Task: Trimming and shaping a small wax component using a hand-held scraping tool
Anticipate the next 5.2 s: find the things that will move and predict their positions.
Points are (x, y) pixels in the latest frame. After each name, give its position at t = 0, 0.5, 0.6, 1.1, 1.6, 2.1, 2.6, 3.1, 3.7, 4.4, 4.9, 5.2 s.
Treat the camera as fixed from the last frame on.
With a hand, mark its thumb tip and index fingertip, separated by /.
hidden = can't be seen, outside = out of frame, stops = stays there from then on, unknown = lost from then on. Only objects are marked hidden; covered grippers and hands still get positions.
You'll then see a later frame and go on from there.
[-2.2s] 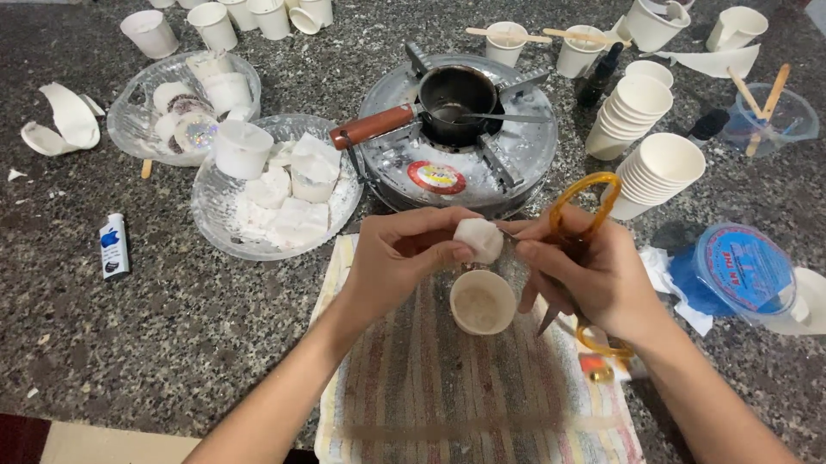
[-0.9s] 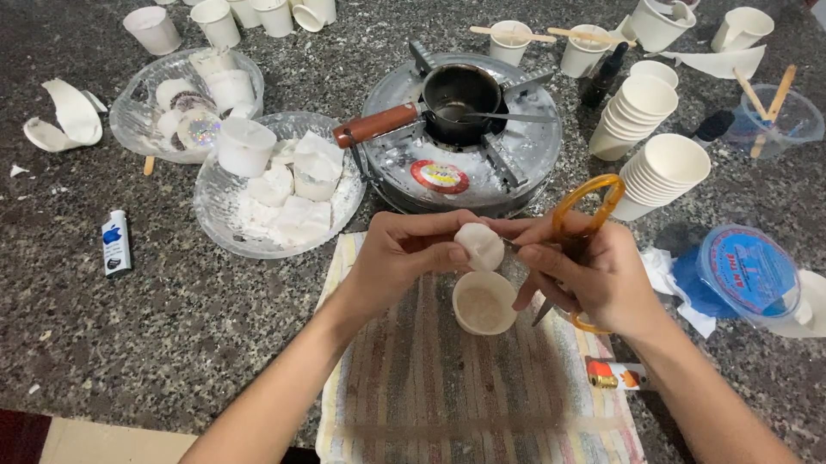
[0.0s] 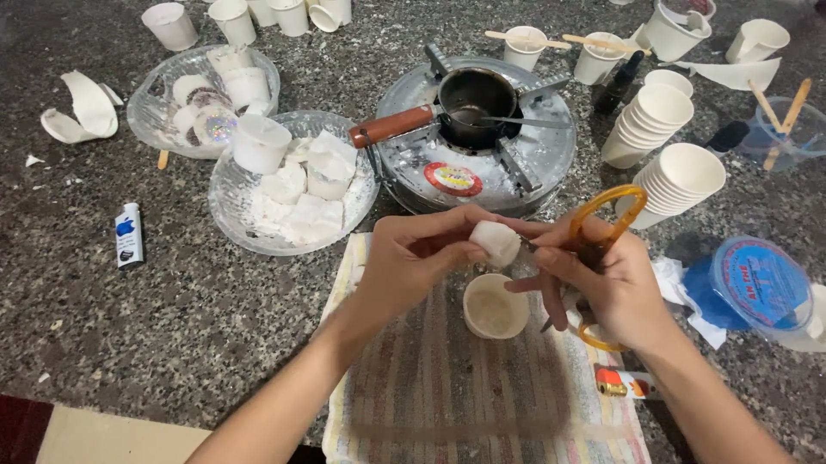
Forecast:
left hand: (505, 255)/(504, 210) (491, 253)/(495, 219) (496, 260)/(501, 219) (508, 270)/(504, 233) (498, 274)/(501, 232) (492, 258)/(494, 224) (493, 261)/(499, 232) stops

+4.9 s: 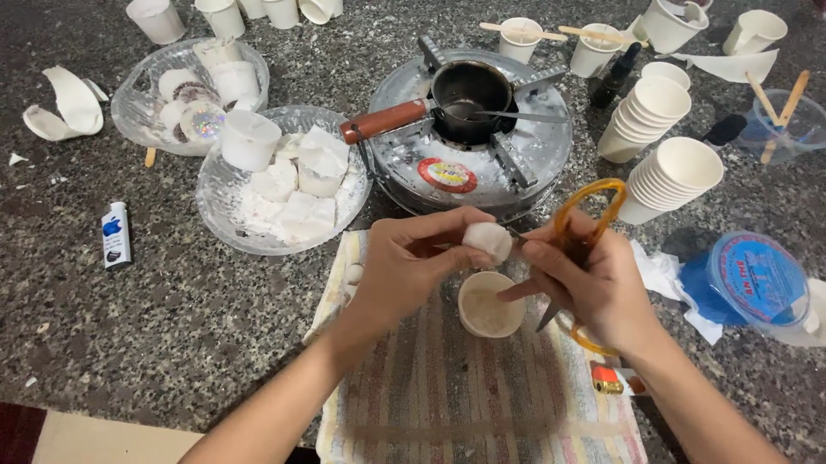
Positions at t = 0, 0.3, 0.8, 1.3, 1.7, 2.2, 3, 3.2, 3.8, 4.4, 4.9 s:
right hand: (530, 244)/(528, 248) (530, 248)/(524, 251) (530, 253)/(528, 256) (527, 250)/(523, 255) (529, 256)/(518, 253) (526, 253)/(520, 252) (528, 266)/(516, 254) (526, 256)/(513, 253) (525, 263)/(514, 254) (529, 256)/(525, 249) (522, 265)/(509, 256)

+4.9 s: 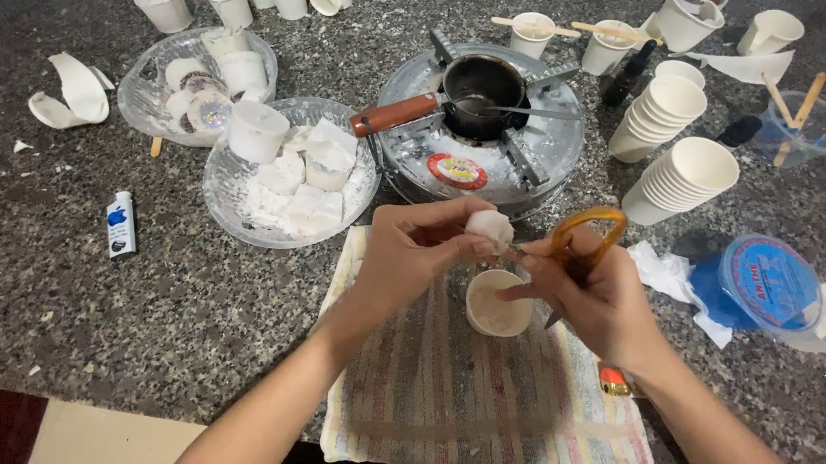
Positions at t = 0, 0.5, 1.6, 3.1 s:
small white wax piece: (490, 231) (493, 237) (491, 230) (494, 254)
orange-handled scissors: (577, 268) (581, 267) (573, 276) (594, 271)
left hand: (491, 243)/(493, 229) (498, 253)/(497, 232) (493, 244)/(495, 218) (488, 274)/(496, 233)
right hand: (532, 264)/(518, 254) (536, 260)/(524, 247) (528, 267)/(509, 271) (543, 261)/(529, 257)

